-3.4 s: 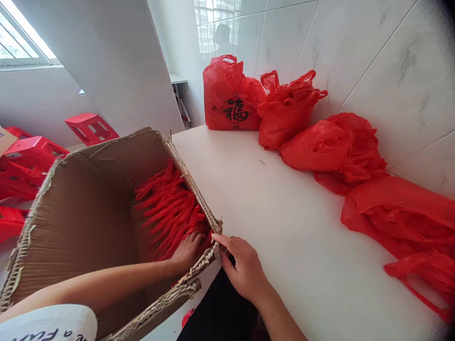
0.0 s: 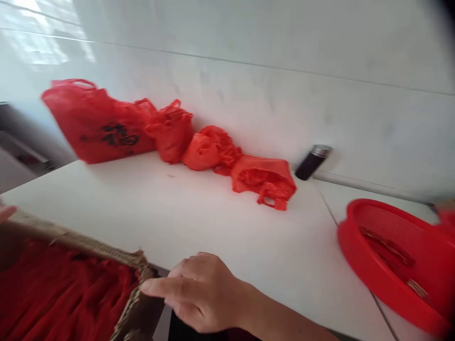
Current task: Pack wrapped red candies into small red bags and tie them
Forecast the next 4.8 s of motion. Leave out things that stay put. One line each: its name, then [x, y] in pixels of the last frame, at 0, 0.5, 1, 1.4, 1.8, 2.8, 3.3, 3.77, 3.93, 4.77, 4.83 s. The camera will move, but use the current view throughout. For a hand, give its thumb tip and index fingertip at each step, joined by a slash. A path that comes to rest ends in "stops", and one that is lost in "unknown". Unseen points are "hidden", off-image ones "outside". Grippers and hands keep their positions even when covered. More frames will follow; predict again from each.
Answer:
small red plastic bag: [272, 195] [272, 195] [274, 200] [276, 205] [276, 200] [269, 269] [295, 260] [290, 240] [289, 236] [268, 224] [259, 226]
open red bag of spare bags: [262, 177] [262, 177] [262, 177] [262, 177] [262, 177] [268, 160] [269, 164] stops

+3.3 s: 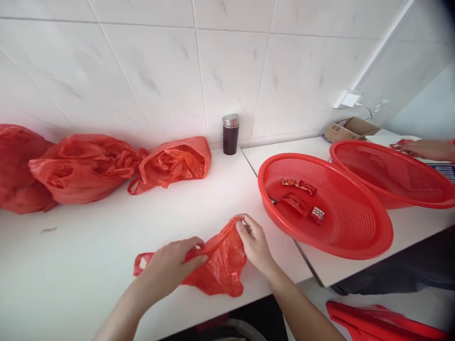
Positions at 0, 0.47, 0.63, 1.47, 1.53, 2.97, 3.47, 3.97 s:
small red plastic bag: [213, 263] [197, 251] [196, 246] [184, 235] [177, 243] [215, 271] [215, 262] [215, 254]
red plastic colander basket: [324, 205] [324, 205] [324, 205] [324, 205] [324, 205] [315, 198] [285, 188] [285, 188]
bunch of wrapped red candies: [299, 199] [299, 199] [299, 199] [299, 199] [299, 199] [299, 199] [277, 195] [275, 190]
left hand: [204, 252]/[202, 250] [152, 252]/[157, 250] [147, 253]/[152, 250] [127, 251]/[132, 253] [125, 250]/[127, 251] [171, 269]/[173, 246] unknown
right hand: [237, 222]/[232, 226] [237, 209]/[236, 211] [241, 203]/[245, 215] [210, 242]/[198, 231] [213, 250]/[199, 234] [289, 230]/[282, 216] [267, 203]/[254, 174] [276, 200]/[267, 187]

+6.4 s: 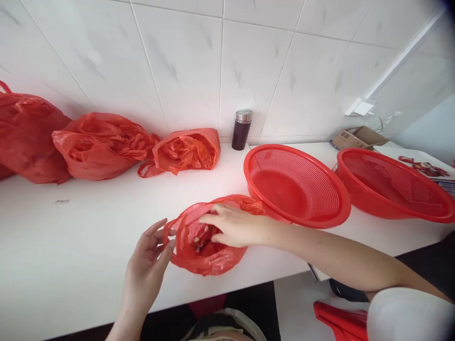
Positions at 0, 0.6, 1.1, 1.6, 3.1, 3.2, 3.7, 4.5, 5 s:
small red plastic bag: [210, 239] hidden hidden hidden hidden hidden [179, 220] [196, 201] [196, 196]
bunch of wrapped red candies: [205, 238] [190, 215] [175, 193] hidden hidden hidden hidden hidden [198, 202]
left hand: [175, 238]/[165, 222] [62, 201]/outside unknown
right hand: [214, 236]/[202, 227] [253, 161]/[231, 154] [258, 121]/[248, 110] [245, 126]/[237, 114] [169, 170]/[167, 181] [183, 163]/[189, 179] [232, 164]/[232, 173] [216, 185]/[217, 186] [217, 185]/[216, 184]

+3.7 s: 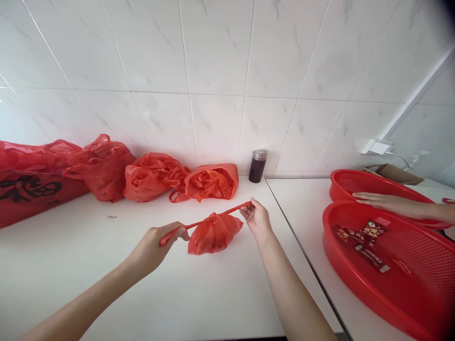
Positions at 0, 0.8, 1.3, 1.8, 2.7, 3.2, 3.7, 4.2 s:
small red plastic bag: [213, 234] [219, 225] [218, 221] [217, 227] [228, 226] [42, 246] outside [3, 254]
left hand: [181, 231]/[185, 241] [206, 215]/[203, 215] [206, 220]/[202, 215] [201, 220]/[198, 220] [221, 221]/[220, 218] [99, 208]/[92, 207] [59, 232]/[42, 228] [213, 211]/[206, 191]
right hand: [250, 195]/[251, 203] [235, 213]/[236, 214] [235, 214]/[235, 213] [233, 215]/[241, 221] [254, 205]/[256, 206] [250, 210]/[253, 210] [217, 190]/[216, 183] [225, 198]/[220, 187]

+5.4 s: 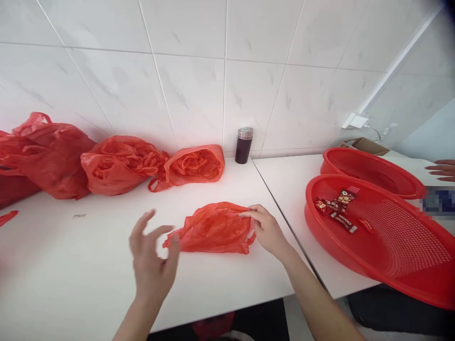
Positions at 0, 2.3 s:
bunch of wrapped red candies: [340, 209] [278, 195]
right hand: [256, 221]/[238, 216] [281, 201]/[278, 197]

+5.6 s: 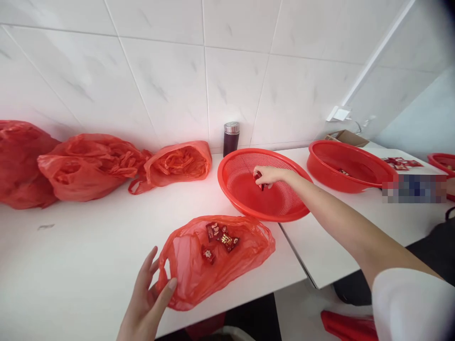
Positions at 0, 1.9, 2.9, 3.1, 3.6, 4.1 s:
small red plastic bag: [213, 258] [145, 273] [106, 309] [122, 284] [121, 262] [159, 263]
right hand: [257, 185]/[254, 180] [281, 177]/[258, 186] [87, 193]/outside [113, 206]/[106, 196] [131, 214]/[124, 201] [164, 204]/[168, 217]

